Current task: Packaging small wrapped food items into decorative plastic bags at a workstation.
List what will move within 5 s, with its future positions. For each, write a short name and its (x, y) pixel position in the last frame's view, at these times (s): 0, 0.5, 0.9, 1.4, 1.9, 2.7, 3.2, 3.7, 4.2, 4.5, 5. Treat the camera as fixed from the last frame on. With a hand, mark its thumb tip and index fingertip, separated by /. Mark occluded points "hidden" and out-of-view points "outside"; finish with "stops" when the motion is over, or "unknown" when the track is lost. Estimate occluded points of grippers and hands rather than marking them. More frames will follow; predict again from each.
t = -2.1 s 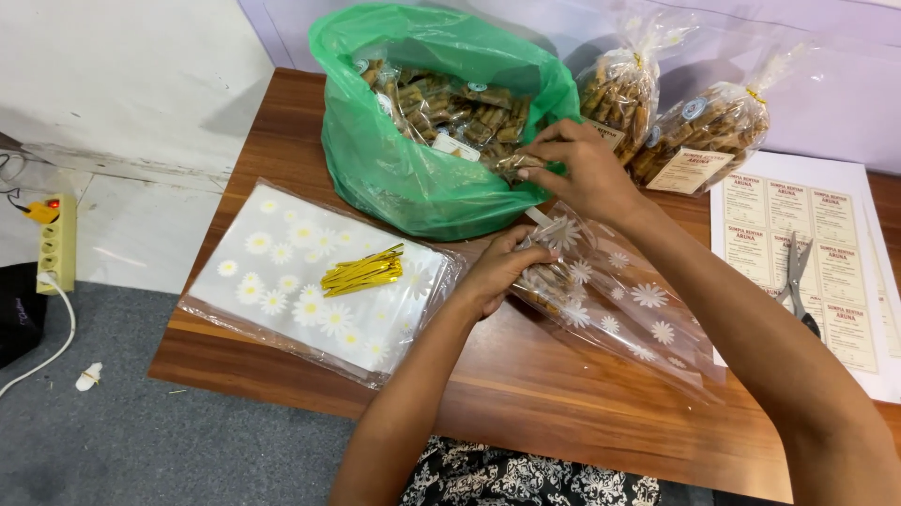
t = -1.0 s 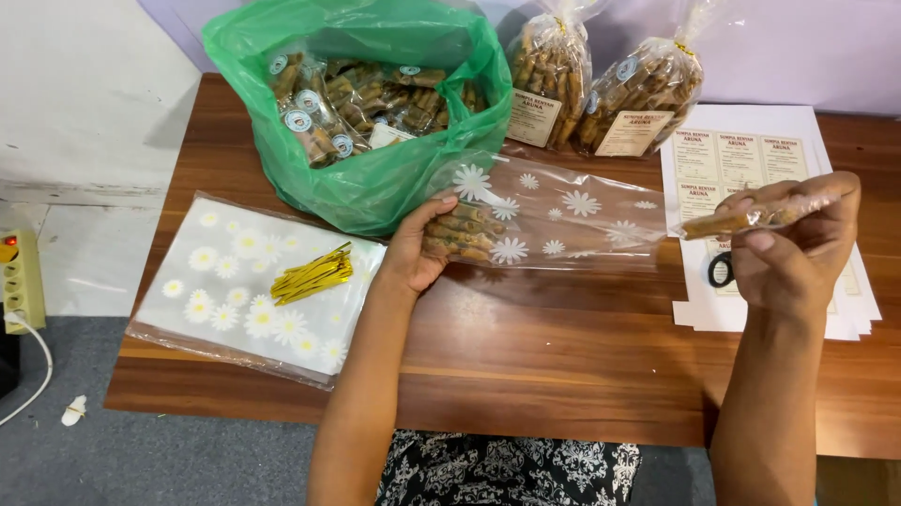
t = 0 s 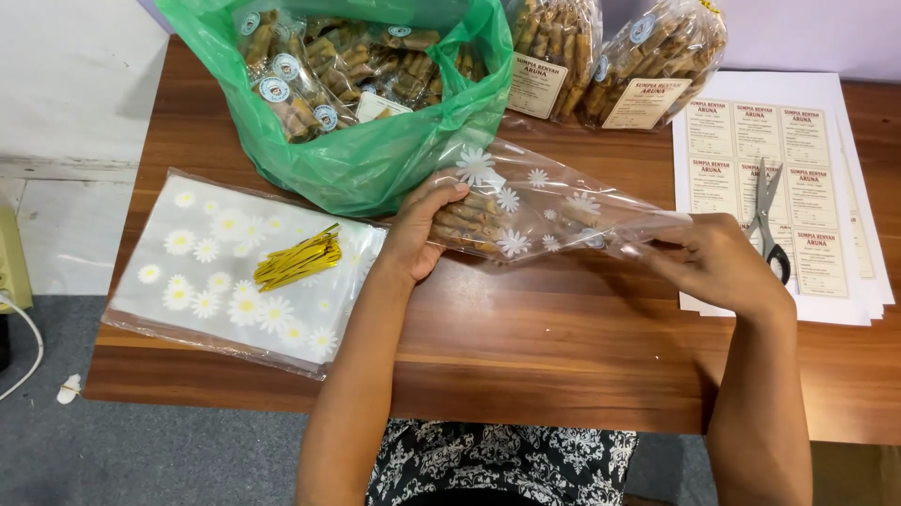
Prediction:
clear daisy-print plastic bag: (549, 208) (552, 210) (562, 226) (576, 255) (564, 238) (569, 238) (566, 236) (568, 242) (564, 257) (563, 261) (566, 246)
small wrapped snack roll packet: (597, 225) (585, 226) (552, 217) (510, 235) (494, 227) (501, 227) (498, 224) (498, 231) (497, 242) (498, 247) (494, 233)
left hand: (466, 188)/(466, 172) (464, 187)/(465, 169) (474, 197)/(475, 175) (494, 197)/(499, 196) (492, 195)/(490, 194) (493, 194)/(492, 191) (491, 194)/(492, 191) (494, 200)/(495, 194) (506, 204)/(504, 192) (510, 205)/(508, 198) (488, 197)/(492, 196)
right hand: (641, 252)/(625, 232) (668, 255)/(609, 242) (618, 278)/(575, 240) (566, 267)/(534, 254) (593, 296)/(529, 232) (570, 269)/(539, 248) (563, 257)/(553, 238) (561, 268)/(546, 257) (522, 302)/(514, 209) (520, 288)/(516, 221) (547, 292)/(543, 274)

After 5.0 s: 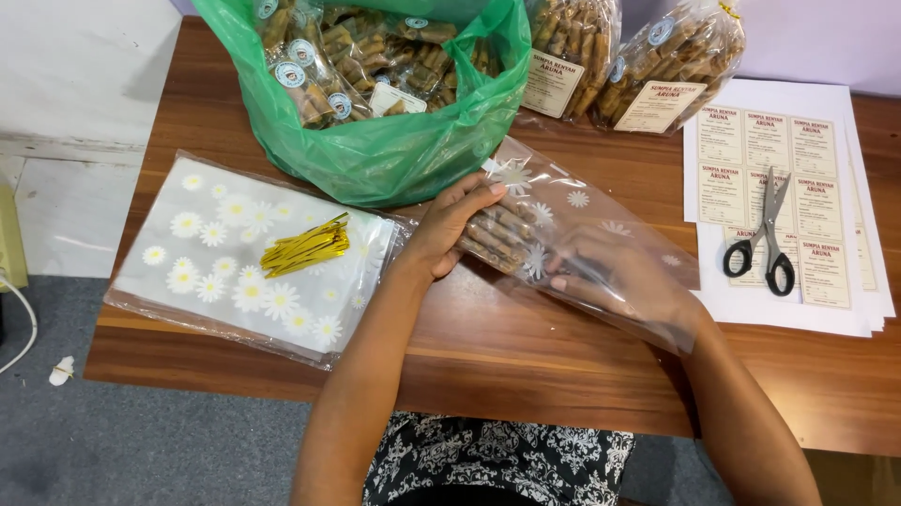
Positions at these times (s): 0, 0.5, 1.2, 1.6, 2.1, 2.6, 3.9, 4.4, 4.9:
clear daisy-print plastic bag: (577, 245) (581, 239) (581, 232) (576, 230) (573, 255) (574, 271) (557, 217) (555, 210) (552, 206)
small wrapped snack roll packet: (507, 228) (506, 222) (502, 215) (487, 218) (485, 226) (470, 240) (460, 209) (461, 202) (461, 202)
small wrapped snack roll packet: hidden hidden hidden hidden hidden hidden (618, 99) (737, 229) (691, 224)
left hand: (501, 192)/(505, 191) (500, 186)/(502, 185) (491, 183)/(494, 182) (484, 182)/(479, 150) (481, 193)/(468, 149) (475, 194)/(465, 147) (445, 169)/(449, 146) stops
right hand: (557, 289)/(554, 271) (564, 253)/(560, 230) (601, 261)/(562, 224) (693, 295)/(662, 283) (769, 231)/(741, 249) (547, 51)/(538, 44) (649, 100)/(670, 53) (781, 235)/(771, 215) (729, 232)/(731, 212)

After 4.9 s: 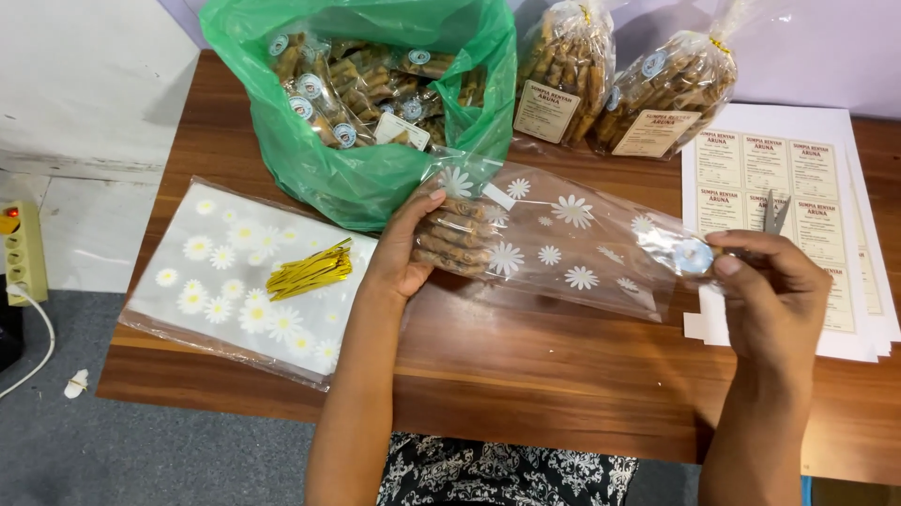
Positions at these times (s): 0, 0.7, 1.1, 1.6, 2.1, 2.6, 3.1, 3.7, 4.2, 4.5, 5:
clear daisy-print plastic bag: (546, 233) (543, 233) (547, 234) (562, 267) (561, 272) (565, 265) (573, 268) (573, 267) (584, 270) (589, 275) (585, 256)
small wrapped snack roll packet: (458, 229) (456, 227) (457, 229) (474, 252) hidden hidden hidden hidden hidden hidden hidden
small wrapped snack roll packet: (681, 253) (649, 263) (711, 294) (538, 250) (503, 243) (501, 240) (507, 239) (506, 240) (524, 244) (527, 246) (523, 239)
left hand: (443, 193)/(450, 181) (442, 193)/(445, 186) (440, 194)/(445, 190) (475, 213)/(464, 167) (483, 215)/(468, 170) (495, 217)/(467, 172) (506, 220)/(471, 169) (505, 219)/(474, 171) (511, 225)/(475, 208) (532, 229)/(527, 186) (513, 219)/(512, 177)
right hand: (718, 262)/(719, 243) (678, 280)/(692, 264) (728, 290)/(759, 285) (586, 298)/(565, 261) (555, 276)/(536, 244) (527, 306)/(525, 221) (517, 293)/(524, 228) (537, 274)/(530, 224) (535, 285)/(535, 219) (542, 276)/(542, 224) (573, 275)/(558, 221)

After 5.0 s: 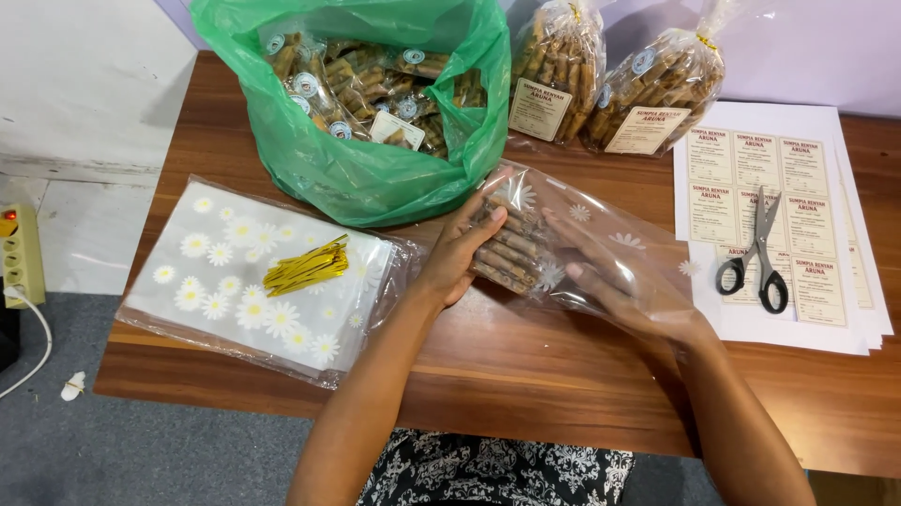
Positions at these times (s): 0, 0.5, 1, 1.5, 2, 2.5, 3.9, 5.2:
clear daisy-print plastic bag: (577, 250) (573, 251) (572, 247) (564, 246) (564, 286) (566, 322) (556, 273) (554, 249)
small wrapped snack roll packet: (515, 233) (508, 235) (507, 234) (492, 231) (488, 253) (499, 264) (477, 240) (472, 227)
small wrapped snack roll packet: hidden hidden hidden hidden hidden hidden (548, 97) (576, 259)
left hand: (506, 214)/(505, 174) (498, 209)/(500, 175) (491, 206)/(494, 178) (481, 206)/(489, 188) (475, 225)/(464, 191) (490, 237)/(494, 201) (468, 207)/(473, 190) (460, 201)/(461, 197)
right hand: (565, 268)/(550, 215) (561, 262)/(538, 210) (574, 266)/(543, 215) (695, 274)/(659, 258) (711, 180)/(695, 184) (442, 146)/(417, 138) (577, 113)/(573, 86) (626, 295)/(593, 265)

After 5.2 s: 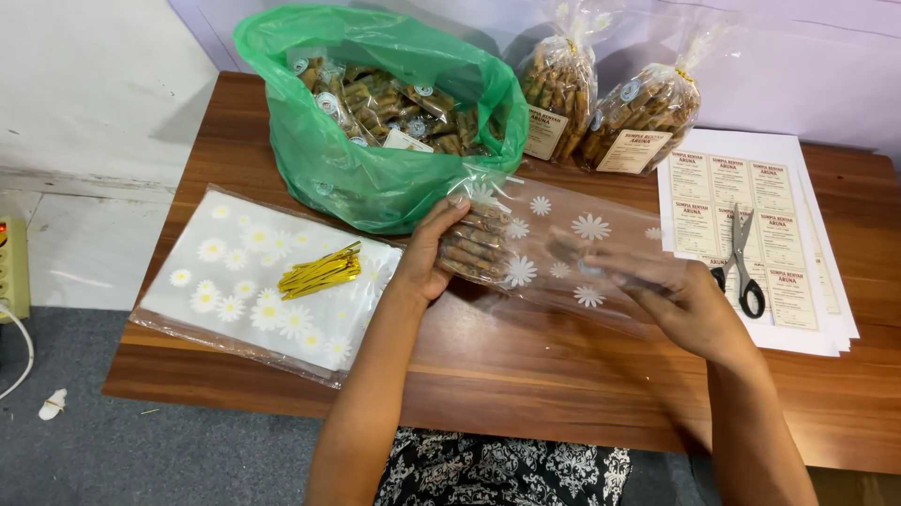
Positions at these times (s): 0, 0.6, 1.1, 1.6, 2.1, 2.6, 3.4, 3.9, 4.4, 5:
clear daisy-print plastic bag: (555, 250) (563, 274) (566, 268) (567, 257) (565, 257) (565, 256) (567, 250) (563, 257) (568, 258) (559, 264)
small wrapped snack roll packet: (577, 256) (509, 221) (505, 214) (503, 207) (505, 209) (505, 206) (504, 207) (505, 209) (501, 211) (488, 211)
left hand: (469, 206)/(469, 204) (488, 214)/(492, 206) (490, 214)/(491, 201) (486, 209)/(489, 202) (485, 210)/(491, 199) (488, 210)/(490, 198) (486, 211)/(489, 201) (488, 212)/(485, 192) (484, 213)/(479, 196) (469, 211)/(470, 192)
right hand: (622, 287)/(593, 260) (565, 281)/(519, 234) (556, 272)/(519, 222) (584, 287)/(546, 224) (569, 281)/(539, 270) (561, 282)/(528, 274) (550, 267)/(528, 245) (553, 272)/(529, 236) (609, 296)/(561, 275) (597, 176)/(585, 168)

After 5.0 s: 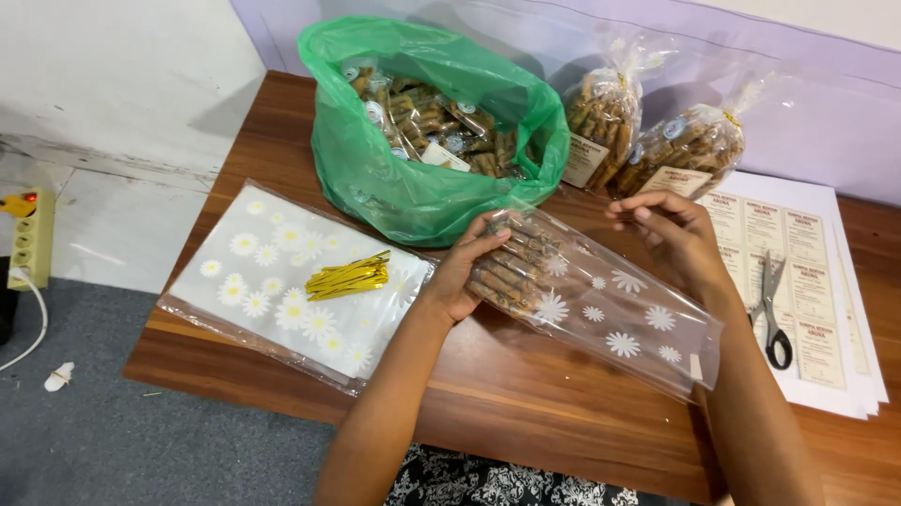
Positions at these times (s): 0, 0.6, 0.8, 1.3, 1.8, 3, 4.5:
clear daisy-print plastic bag: (591, 295) (573, 279) (575, 275) (583, 279) (583, 272) (585, 284) (575, 314)
small wrapped snack roll packet: (524, 235) (509, 222) (511, 219) (512, 221) (515, 217) (522, 230) (522, 239)
small wrapped snack roll packet: hidden hidden (512, 162) (584, 154) (759, 303) (617, 284) (569, 278)
left hand: (506, 233)/(507, 214) (481, 218)/(486, 195) (483, 219)/(486, 199) (486, 220)/(489, 199) (489, 219)/(490, 205) (499, 229)/(501, 211) (510, 238)/(515, 219)
right hand: (639, 212)/(626, 203) (495, 181)/(503, 138) (503, 181)/(508, 145) (619, 155)/(618, 128) (789, 314)/(789, 313) (633, 345)/(625, 318) (632, 323)/(583, 311)

